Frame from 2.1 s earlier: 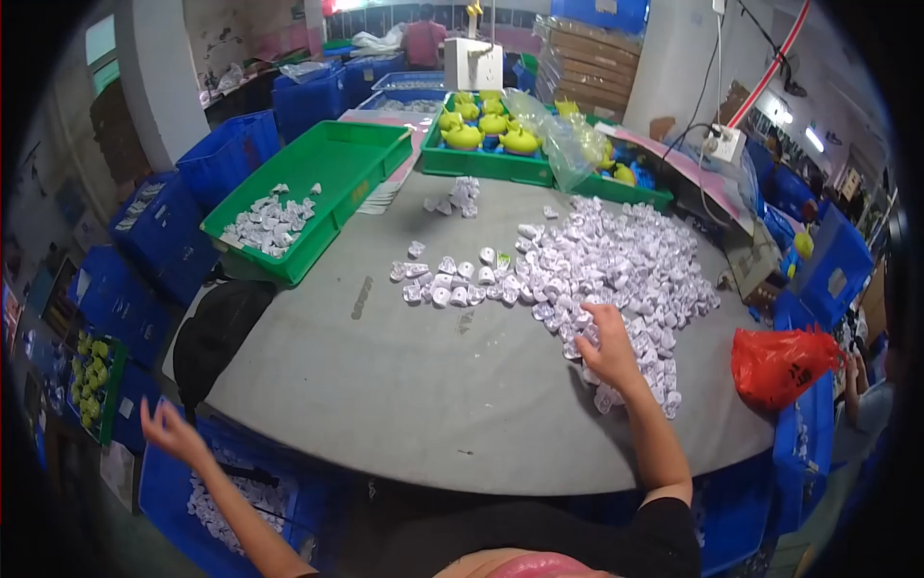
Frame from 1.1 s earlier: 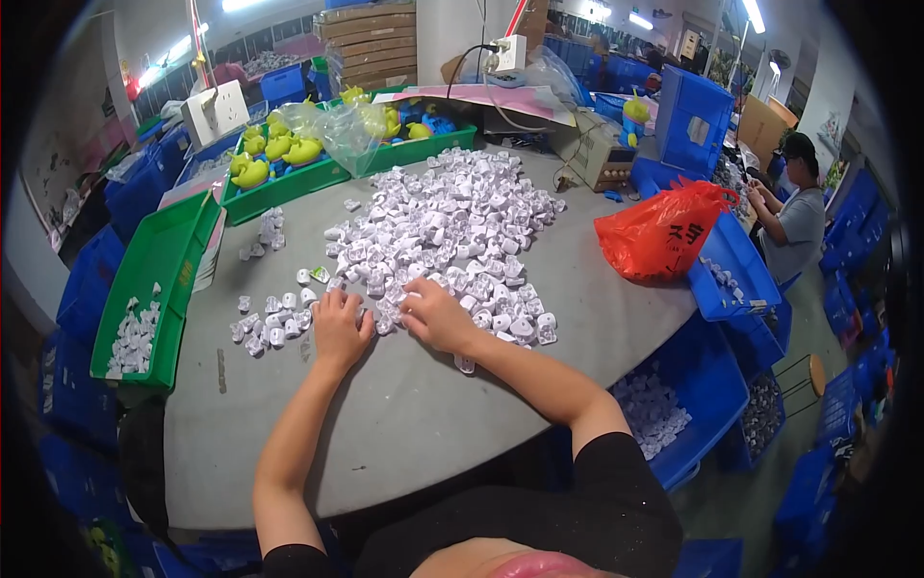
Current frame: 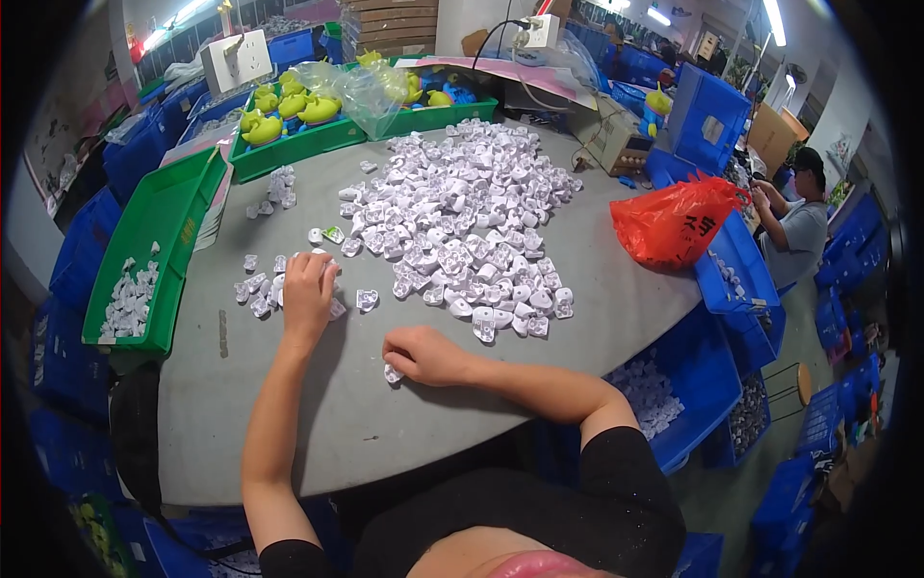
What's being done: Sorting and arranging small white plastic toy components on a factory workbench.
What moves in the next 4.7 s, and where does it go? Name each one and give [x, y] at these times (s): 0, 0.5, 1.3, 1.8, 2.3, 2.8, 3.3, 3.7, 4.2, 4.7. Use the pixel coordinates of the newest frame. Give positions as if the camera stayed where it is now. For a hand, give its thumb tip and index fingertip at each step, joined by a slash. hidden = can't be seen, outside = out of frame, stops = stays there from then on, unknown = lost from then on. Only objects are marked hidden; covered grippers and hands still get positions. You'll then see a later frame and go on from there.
white plastic toy shell: hidden [324, 286] [335, 320] [346, 366] [345, 363] [340, 365] [343, 367] [343, 367] [340, 362] [346, 368]
left hand: [331, 268]/[329, 260] [334, 290]/[328, 273] [349, 319]/[349, 298] [358, 377]/[355, 354] [354, 373]/[350, 350] [352, 369]/[346, 351] [356, 371]/[352, 352] [358, 371]/[351, 358] [351, 364]/[343, 354] [346, 358]/[348, 357]

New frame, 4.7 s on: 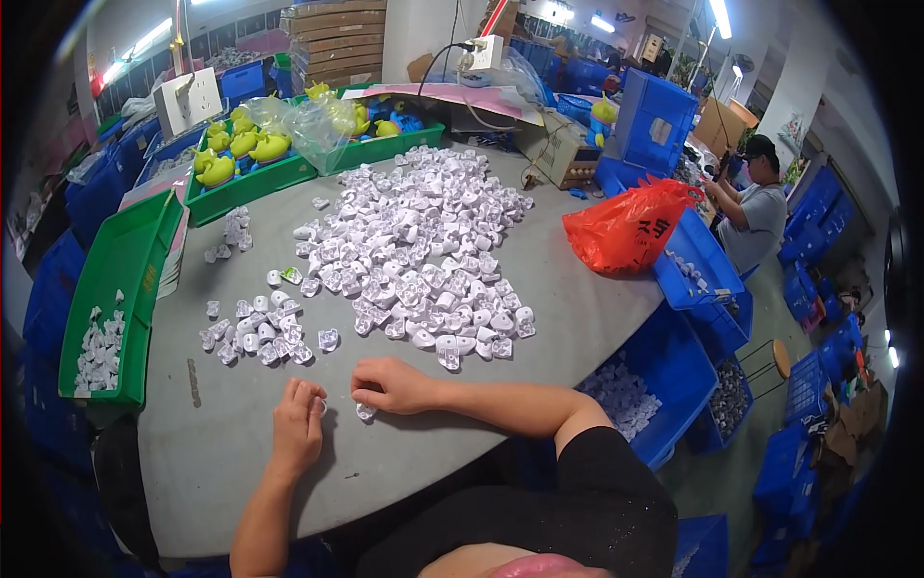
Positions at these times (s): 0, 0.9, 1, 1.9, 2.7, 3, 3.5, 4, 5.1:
white plastic toy shell: [319, 407] [306, 404] [306, 404] [341, 400] [325, 412] [325, 406] [337, 405] stops
white plastic toy shell: hidden [301, 353] [301, 353] [301, 353] [301, 353] [301, 353] [301, 353] [302, 424] [316, 424]
white plastic toy shell: [329, 338] [329, 338] [329, 338] [329, 338] [329, 338] [329, 338] [329, 338] [329, 338] [388, 398]
left hand: [318, 398]/[319, 397] [308, 405]/[309, 403] [314, 409]/[311, 403] [349, 418]/[337, 392] [341, 417]/[322, 404] [330, 418]/[317, 399] [325, 407]/[302, 372] [306, 430]/[290, 404] [323, 441]/[309, 417]
right hand: [356, 399]/[360, 394] [379, 410]/[360, 405] [378, 412]/[361, 404] [381, 424]/[366, 395] [383, 413]/[358, 394] [382, 407]/[354, 387] [384, 399]/[356, 382] [386, 388]/[361, 371] [399, 411]/[399, 399]

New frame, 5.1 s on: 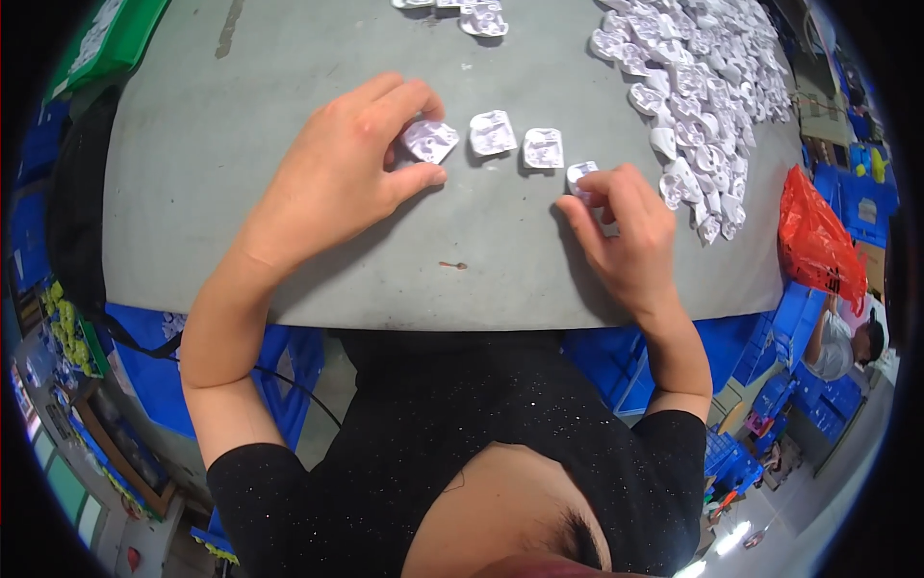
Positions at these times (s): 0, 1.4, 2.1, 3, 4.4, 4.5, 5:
white plastic toy shell: [484, 22] [484, 22] [481, 21] [520, 166] stops
white plastic toy shell: hidden hidden hidden [355, 22] [452, 156] stops
white plastic toy shell: hidden hidden hidden [497, 4] [578, 160] stops
white plastic toy shell: hidden hidden hidden hidden [625, 146] [622, 145] [594, 164]
white plastic toy shell: hidden hidden hidden hidden [446, 39] [452, 65] [454, 107]
left hand: [427, 174]/[429, 125] [444, 174]/[440, 156] [118, 347]/[112, 347] [393, 35]/[382, 5] [445, 51]/[451, 25] [439, 67]/[449, 42] [433, 116]/[455, 95]
right hand: [566, 196]/[586, 188] [600, 209]/[582, 190] [466, 45]/[480, 10] [478, 22]/outside [626, 118]/[610, 114] [622, 118]/[605, 114] [597, 138]/[581, 129]

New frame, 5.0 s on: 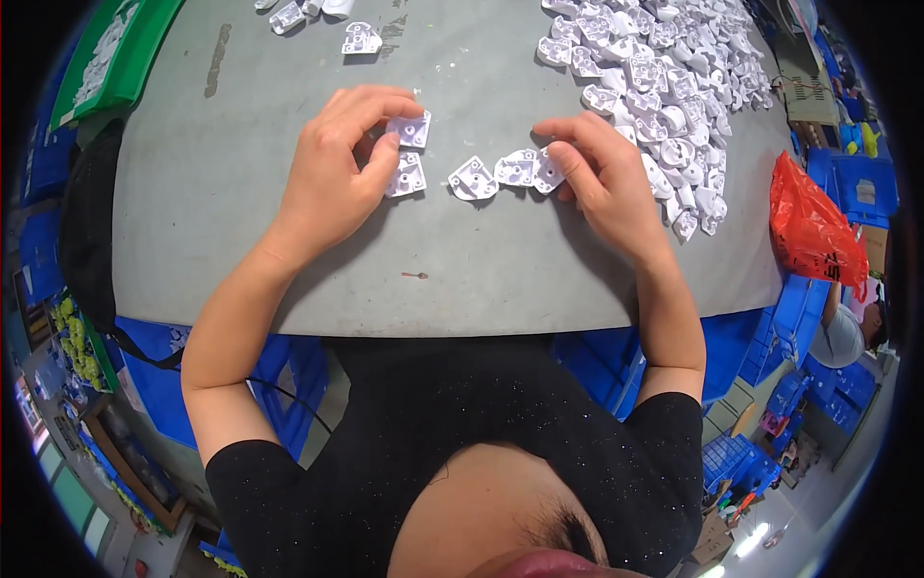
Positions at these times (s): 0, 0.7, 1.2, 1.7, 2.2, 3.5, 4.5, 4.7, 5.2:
white plastic toy shell: [472, 179] [468, 192] [476, 193] [476, 193] [476, 193] [459, 213] hidden hidden hidden
white plastic toy shell: [406, 175] [406, 175] [406, 175] [406, 175] [406, 175] [406, 175] [419, 167] [381, 171] hidden
white plastic toy shell: [515, 168] [515, 168] [515, 168] [515, 168] [515, 168] [484, 182] hidden hidden hidden
left hand: [393, 139]/[413, 117] [451, 213]/[489, 175] [447, 206]/[508, 164] [333, 126]/[369, 44] [376, 149]/[404, 78] [387, 212]/[425, 69] [448, 175]/[448, 116] [387, 171]/[381, 155] [151, 375]/[152, 377]
right hand: [555, 144]/[540, 137] [577, 174]/[555, 137] [580, 170]/[557, 133] [588, 171]/[563, 131] [588, 171]/[564, 132] [457, 250]/[454, 182] [664, 349]/[667, 351] [660, 341]/[674, 334] [674, 154]/[696, 110]

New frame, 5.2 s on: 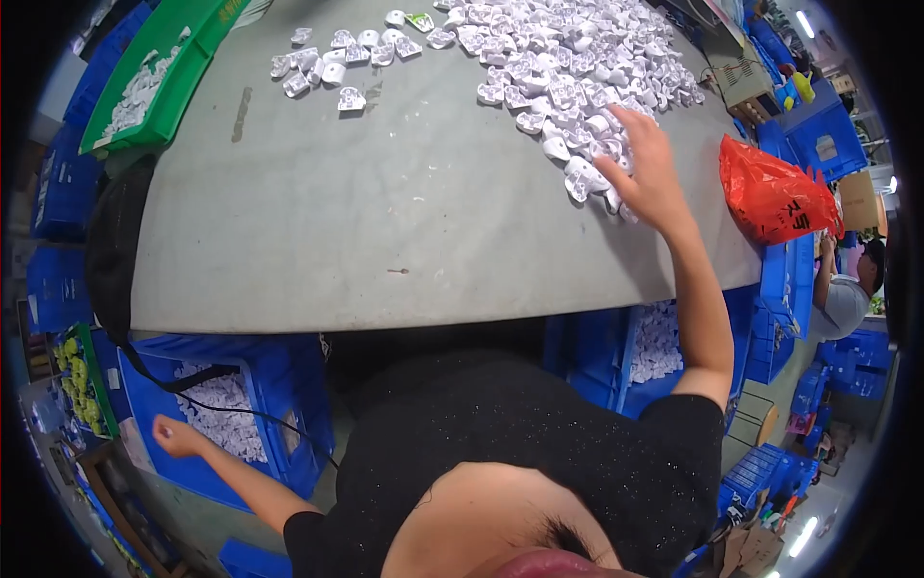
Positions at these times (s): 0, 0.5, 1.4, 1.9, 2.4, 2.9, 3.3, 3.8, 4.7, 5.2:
white plastic toy shell: hidden hidden [439, 103] [432, 188] [422, 197] [421, 198] [423, 201] [419, 196] [419, 183] [418, 177]
white plastic toy shell: hidden hidden [490, 104] [454, 190] [460, 187] stops
left hand: [153, 411]/[153, 414] [105, 288]/[96, 277] [428, 123]/[425, 110] [407, 199]/[416, 185] [425, 223]/[419, 186] [432, 228]/[426, 162] [416, 217]/[428, 185] [401, 216]/[440, 166] [413, 207]/[434, 152] [357, 138]/[352, 96]
right hand: [608, 156]/[618, 115] [544, 106]/[554, 86] [498, 131]/[497, 122] [480, 204]/[458, 176] [475, 220]/[462, 168] [521, 203]/[509, 163] [519, 193]/[513, 171] [512, 196]/[519, 178] [497, 196]/[496, 157] [498, 119]/[486, 98]

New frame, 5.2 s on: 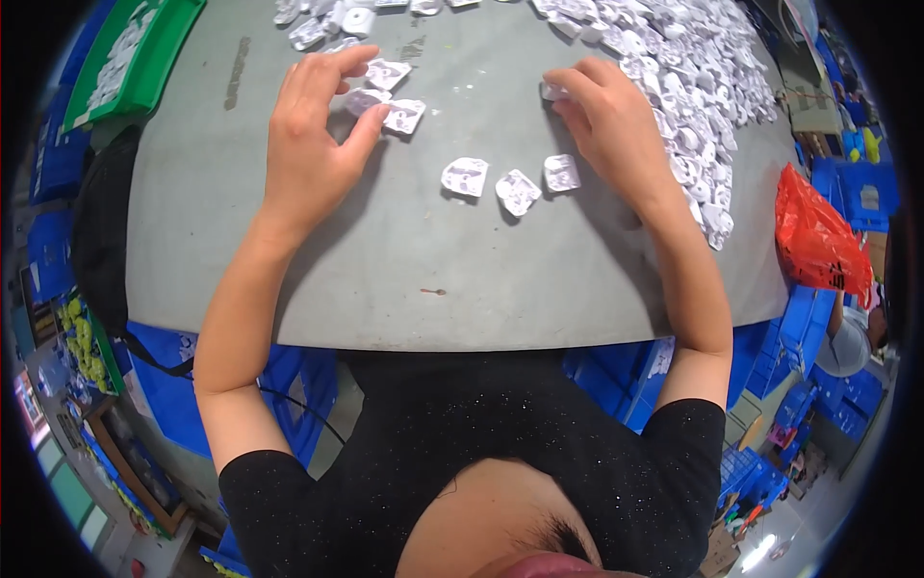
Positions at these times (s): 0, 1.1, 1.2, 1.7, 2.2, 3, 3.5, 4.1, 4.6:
white plastic toy shell: [554, 90] [518, 122] [518, 122] [518, 120] [517, 118] hidden hidden hidden hidden
white plastic toy shell: [404, 116] [414, 125] [415, 126] [417, 129] [424, 134] hidden hidden hidden hidden
right hand: [564, 104]/[554, 76] [568, 130]/[520, 69] [569, 129]/[521, 68] [565, 125]/[518, 68] [550, 135]/[509, 79] [446, 182]/[436, 159] [454, 177]/[422, 146] [451, 150]/[418, 94] [450, 144]/[422, 88]

